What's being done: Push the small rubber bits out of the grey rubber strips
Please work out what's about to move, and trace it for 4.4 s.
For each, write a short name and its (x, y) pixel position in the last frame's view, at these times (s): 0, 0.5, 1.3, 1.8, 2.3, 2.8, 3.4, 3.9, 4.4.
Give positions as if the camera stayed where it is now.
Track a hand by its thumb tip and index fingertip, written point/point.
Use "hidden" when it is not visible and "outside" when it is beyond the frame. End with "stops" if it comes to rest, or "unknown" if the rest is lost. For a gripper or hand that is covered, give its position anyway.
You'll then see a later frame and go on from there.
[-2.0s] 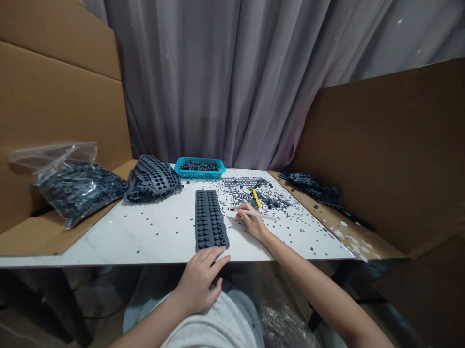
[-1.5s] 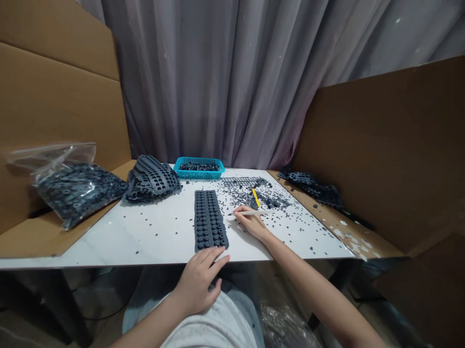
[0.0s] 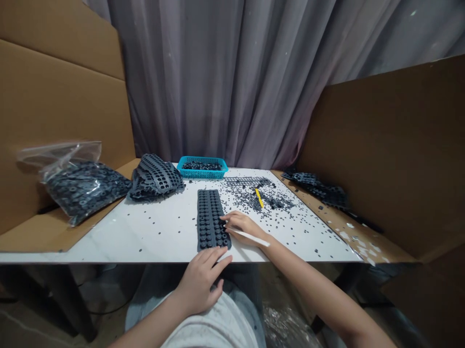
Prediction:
thin white stick tool: (249, 237) (245, 226) (248, 225) (245, 223) (245, 228) (246, 213) (242, 216) (241, 210) (238, 212)
right hand: (227, 230)/(227, 231) (228, 216)/(227, 217) (226, 221)/(227, 221) (228, 223)/(227, 223) (225, 223)/(225, 224) (231, 208)/(230, 209) (226, 215)/(226, 216) (228, 208)/(228, 209) (224, 211)/(224, 212)

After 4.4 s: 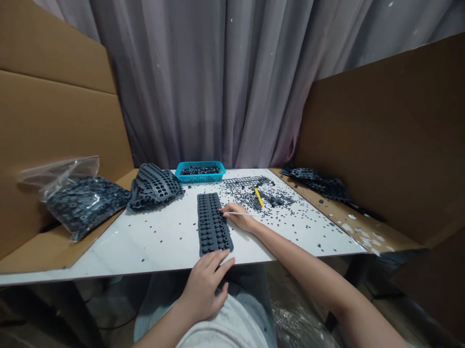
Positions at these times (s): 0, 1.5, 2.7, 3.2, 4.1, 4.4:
thin white stick tool: (238, 214) (240, 214) (236, 205) stops
left hand: (223, 283)/(235, 261) (222, 283)/(236, 261) (222, 284)/(236, 261) (222, 284)/(235, 261) (218, 245)/(218, 249) (224, 254)/(226, 235)
right hand: (223, 214)/(224, 215) (222, 210)/(223, 211) (226, 204)/(226, 206) (221, 206)/(221, 207) stops

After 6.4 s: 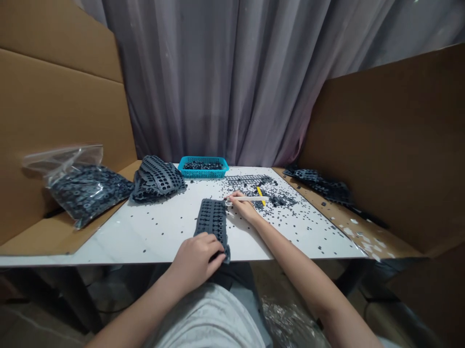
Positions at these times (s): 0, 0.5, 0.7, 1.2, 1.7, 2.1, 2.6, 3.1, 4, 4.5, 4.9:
grey studded rubber strip: (212, 228) (211, 239) (211, 245) stops
thin white stick tool: (247, 199) (246, 205) (248, 213) (245, 218) (246, 220) (246, 220) (247, 220) (252, 210) (244, 221) (245, 212) (241, 214)
left hand: (223, 255)/(223, 254) (218, 222)/(220, 219) (220, 222)/(221, 220) (220, 221)/(219, 221) (219, 221)/(219, 222) (220, 221)/(219, 222) (220, 221)/(219, 222) (219, 223)/(221, 220) (221, 222)/(222, 206) (221, 223)/(222, 206) unknown
right hand: (229, 198)/(230, 201) (226, 207)/(228, 208) (226, 215)/(229, 217) (224, 221)/(228, 222) (224, 222)/(227, 222) (224, 222)/(227, 223) (226, 218)/(227, 221) (234, 206)/(237, 211) (224, 219)/(224, 220) (230, 208)/(230, 209) (224, 215)/(226, 216)

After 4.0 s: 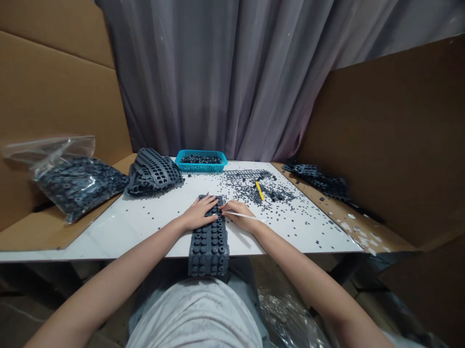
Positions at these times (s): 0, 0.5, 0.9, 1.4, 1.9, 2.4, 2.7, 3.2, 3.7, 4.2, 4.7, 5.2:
thin white stick tool: (243, 216) (244, 206) (239, 208) (239, 210) (241, 203) (237, 205) (237, 206) (237, 198) (234, 202) (233, 199) (233, 201) (239, 199)
right hand: (222, 213)/(222, 214) (229, 202)/(229, 203) (222, 209)/(224, 211) (221, 209)/(222, 210) (227, 200)/(227, 202) (221, 205)/(223, 206) (221, 205)/(221, 206) (227, 197)/(227, 199) (221, 201)/(221, 202) (220, 202)/(222, 203) (221, 201)/(221, 202) (225, 196)/(224, 198)

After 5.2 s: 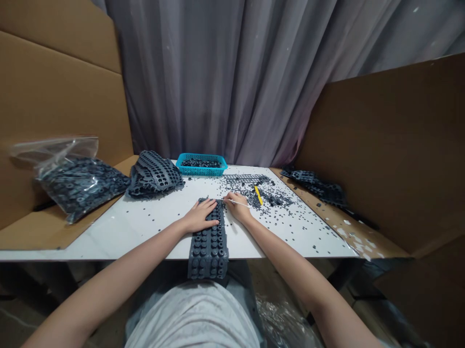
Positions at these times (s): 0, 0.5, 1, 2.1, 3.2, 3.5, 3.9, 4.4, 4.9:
thin white stick tool: (238, 203) (237, 199) (232, 199) (228, 200) (239, 198) (249, 194) (242, 201) (243, 200) (238, 201)
right hand: (225, 200)/(224, 201) (222, 200)/(223, 202) (221, 200)/(220, 201) (216, 200)/(217, 203) (220, 200)/(221, 202) (235, 189)/(236, 194) (221, 198)/(221, 201) stops

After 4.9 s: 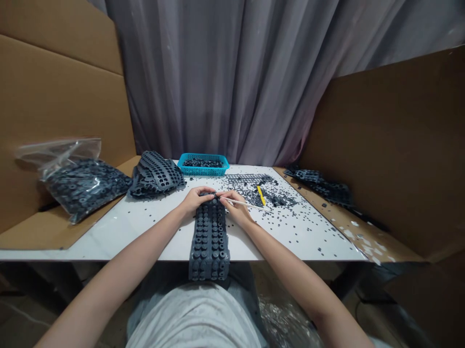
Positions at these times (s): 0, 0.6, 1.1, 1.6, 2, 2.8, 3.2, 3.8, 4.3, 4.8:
thin white stick tool: (239, 202) (238, 202) (239, 202) (239, 206) (238, 206) (241, 210) (240, 204) (231, 206) (232, 208) (233, 202)
left hand: (216, 196)/(215, 192) (216, 196)/(215, 192) (215, 196)/(214, 192) (215, 198)/(213, 190) (214, 201)/(212, 190) (215, 200)/(213, 191) (212, 198)/(210, 190) (207, 206)/(208, 202) (208, 211)/(209, 200) (208, 211)/(209, 201)
right hand: (221, 198)/(222, 200) (221, 198)/(221, 200) (222, 198)/(221, 200) (220, 202)/(220, 203) (220, 202)/(220, 202) (223, 196)/(221, 199) (218, 203)/(219, 205) (213, 208)/(214, 209) (213, 207)/(212, 209) (218, 201)/(218, 204)

